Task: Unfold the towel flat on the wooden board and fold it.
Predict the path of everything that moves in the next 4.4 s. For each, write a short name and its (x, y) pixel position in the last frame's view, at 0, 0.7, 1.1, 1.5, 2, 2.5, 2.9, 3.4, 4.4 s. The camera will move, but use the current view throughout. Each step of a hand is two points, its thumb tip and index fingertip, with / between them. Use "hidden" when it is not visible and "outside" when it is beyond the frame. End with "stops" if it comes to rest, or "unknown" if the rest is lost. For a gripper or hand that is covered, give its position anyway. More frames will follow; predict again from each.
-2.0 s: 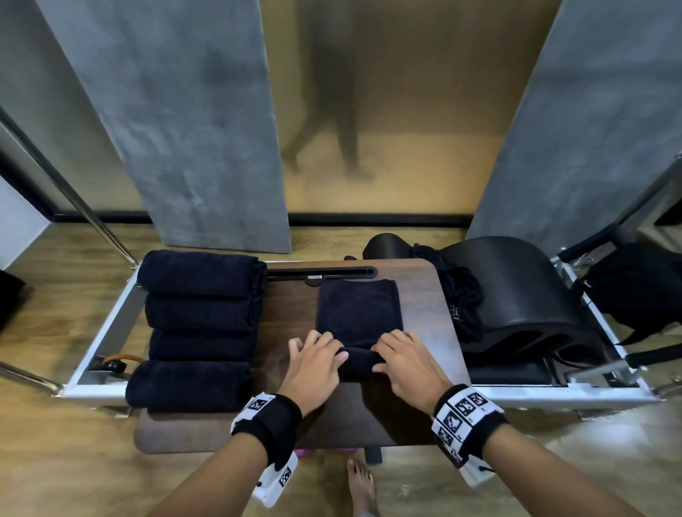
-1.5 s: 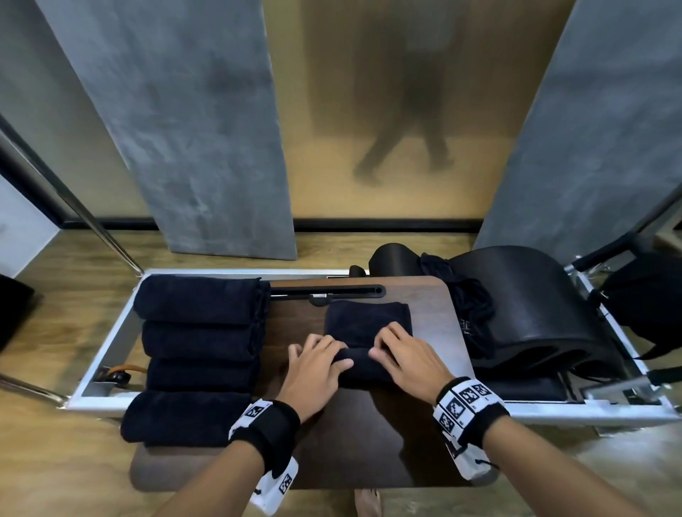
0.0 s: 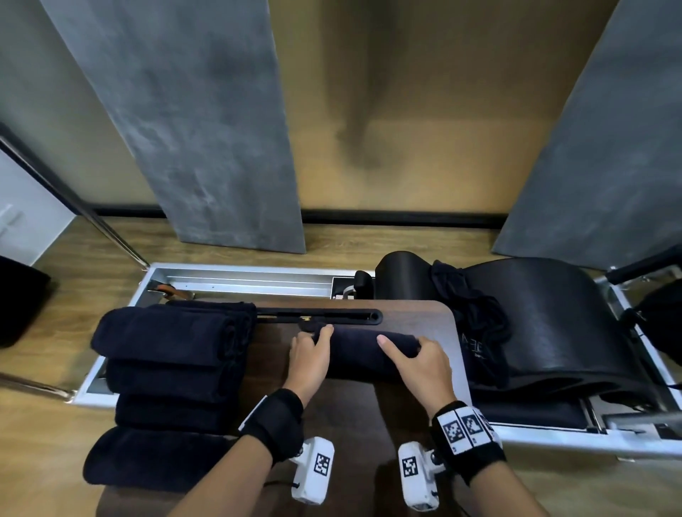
dark navy rolled towel: (361, 353) (341, 381) (208, 418) (194, 400) (198, 395) (175, 410) (151, 407) stops
left hand: (326, 324)/(318, 336) (260, 374)/(258, 371) (89, 427)/(97, 419) (77, 409)/(110, 407) (92, 407)/(123, 384) (12, 452)/(23, 438) (284, 493)/(289, 496) (559, 483)/(558, 488) (505, 307)/(506, 309)
right hand: (382, 337)/(402, 348) (364, 402)/(385, 378) (194, 450)/(231, 418) (176, 420)/(221, 402) (175, 417)/(204, 400) (182, 432)/(240, 403) (338, 468)/(332, 468) (596, 504)/(577, 503) (514, 335)/(503, 323)

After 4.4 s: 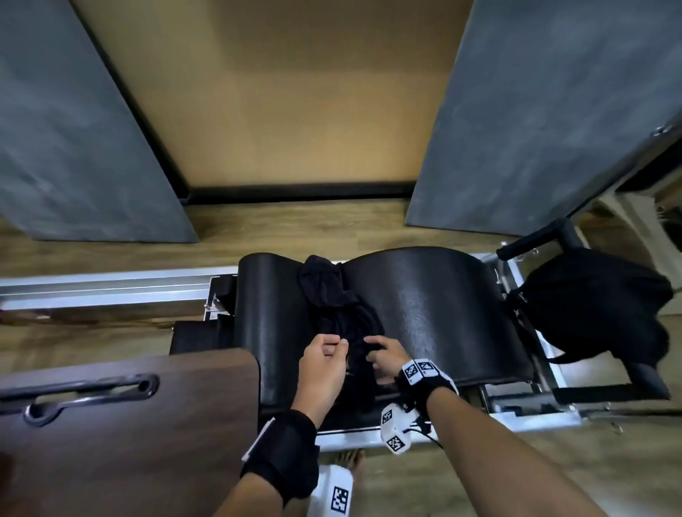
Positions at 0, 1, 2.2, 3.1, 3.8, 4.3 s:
dark navy towel with logo: (343, 325) outside hidden hidden hidden outside
left hand: (341, 338)/(343, 340) (410, 481)/(398, 491) unknown
right hand: (370, 358)/(364, 339) (471, 492)/(455, 422) unknown

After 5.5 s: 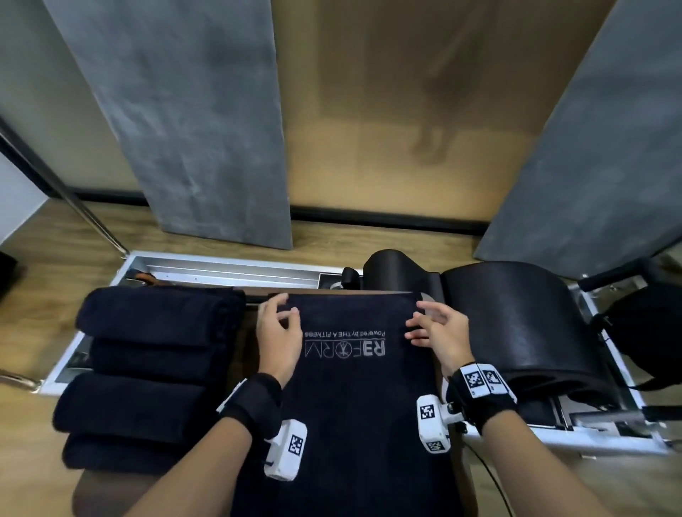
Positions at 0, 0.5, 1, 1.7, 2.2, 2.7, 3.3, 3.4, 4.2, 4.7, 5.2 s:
dark navy towel with logo: (350, 405) (341, 434) (341, 454) (347, 420) (340, 419) (334, 413) (340, 418) (351, 408) (354, 351) stops
left hand: (290, 310)/(288, 298) (274, 457)/(267, 474) (267, 481)/(263, 494) (300, 384)/(292, 378) (255, 409)/(253, 408) (278, 513)/(272, 493) (272, 439)/(262, 428) (276, 412)/(266, 394) (273, 299)/(273, 302) (275, 306)/(276, 302) (272, 303)/(275, 292)
right hand: (418, 316)/(418, 308) (411, 472)/(414, 469) (425, 489)/(430, 500) (396, 377)/(404, 371) (422, 409)/(429, 405) (405, 507)/(405, 493) (440, 454)/(432, 440) (451, 420)/(442, 402) (411, 295)/(415, 299) (409, 299)/(416, 300) (445, 301)/(442, 299)

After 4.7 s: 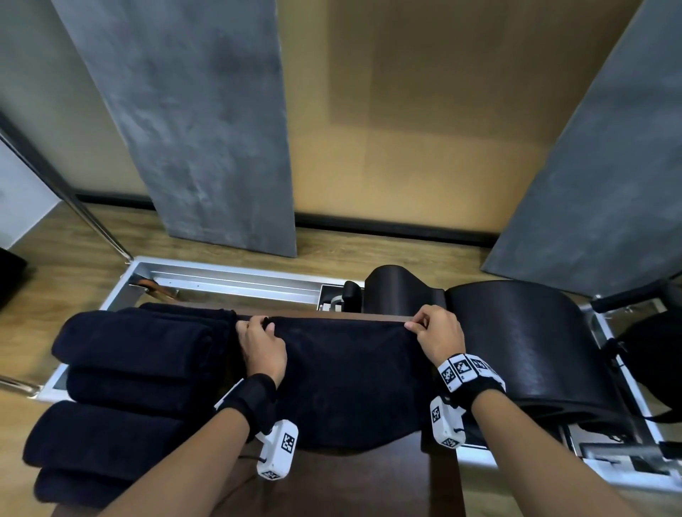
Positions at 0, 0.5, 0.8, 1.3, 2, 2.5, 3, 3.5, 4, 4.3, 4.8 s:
dark navy towel with logo: (350, 379) (350, 384) (346, 387) (328, 515) outside outside (323, 430) (329, 482) (329, 459) stops
left hand: (267, 328)/(268, 324) (259, 331)/(262, 320) (214, 349)/(207, 346) (84, 382)/(71, 386) outside/(11, 486) (116, 382)/(122, 403) (180, 454)/(189, 473) (276, 445)/(264, 463) (329, 420)/(321, 352) (330, 424)/(320, 351) (327, 425)/(319, 353)
right hand: (407, 325)/(414, 326) (443, 332)/(441, 330) (486, 360)/(495, 375) (573, 411)/(584, 450) outside (545, 416)/(547, 436) (471, 499)/(466, 506) (437, 470)/(435, 490) (407, 377)/(405, 377) (412, 368)/(413, 355) (404, 351)/(414, 369)

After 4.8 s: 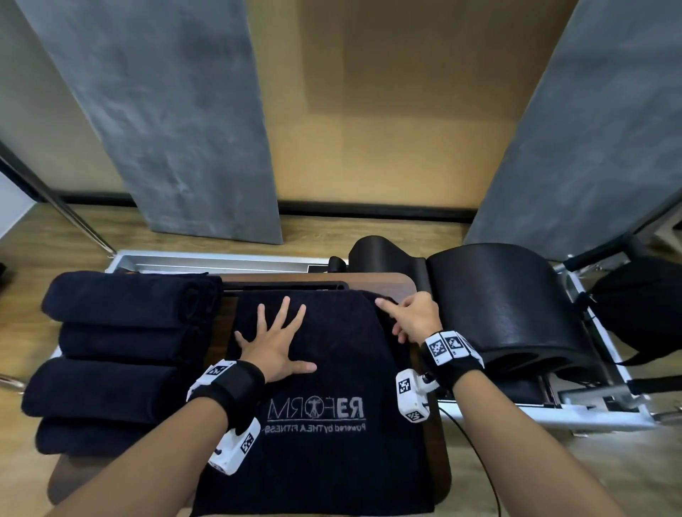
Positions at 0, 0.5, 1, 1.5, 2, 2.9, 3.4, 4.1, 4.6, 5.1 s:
dark navy towel with logo: (318, 401) (317, 399) (316, 396) (316, 396) (316, 396) (322, 379) (332, 374) (327, 390) (321, 393) (321, 390)
left hand: (315, 372)/(304, 310) (315, 372)/(303, 311) (316, 370)/(303, 309) (296, 384)/(287, 346) outside/(262, 464) (235, 337)/(235, 341) (262, 327)/(249, 312) (298, 408)/(293, 404) outside/(286, 478) (266, 499)/(274, 487)
right hand: (383, 301)/(393, 317) (383, 300)/(395, 303) (418, 298)/(424, 288) (392, 362)/(385, 359) outside/(360, 456) (396, 341)/(393, 331) (393, 332)/(395, 327) (373, 447)/(361, 449) outside/(319, 478) (354, 505)/(335, 477)

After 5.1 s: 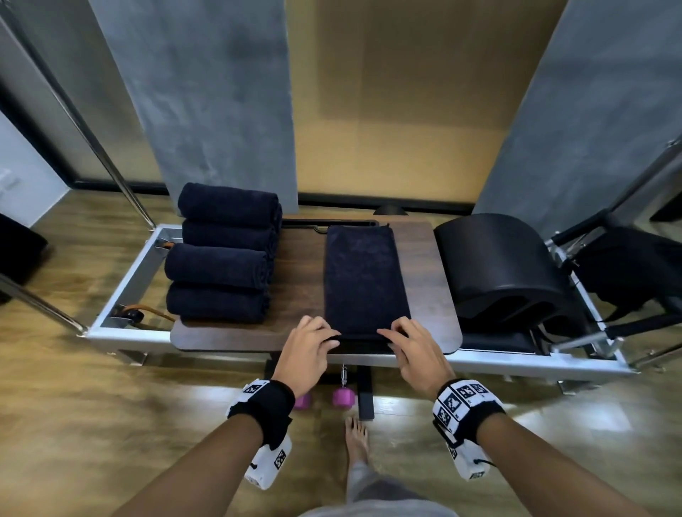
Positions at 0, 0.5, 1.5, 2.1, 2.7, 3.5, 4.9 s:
dark navy towel with logo: (364, 286) (363, 286) (364, 284) (364, 279) (361, 272) (361, 263) (373, 254)
left hand: (333, 340)/(338, 336) (336, 323)/(325, 328) (359, 326)/(353, 317) (356, 300)/(351, 294) (342, 283)/(347, 286) (341, 254)/(341, 260) (355, 218)/(340, 232)
right hand: (395, 348)/(381, 330) (395, 327)/(391, 326) (386, 317)/(381, 311) (380, 305)/(372, 296) (373, 300)/(373, 282) (366, 271)/(368, 257) (390, 219)/(406, 232)

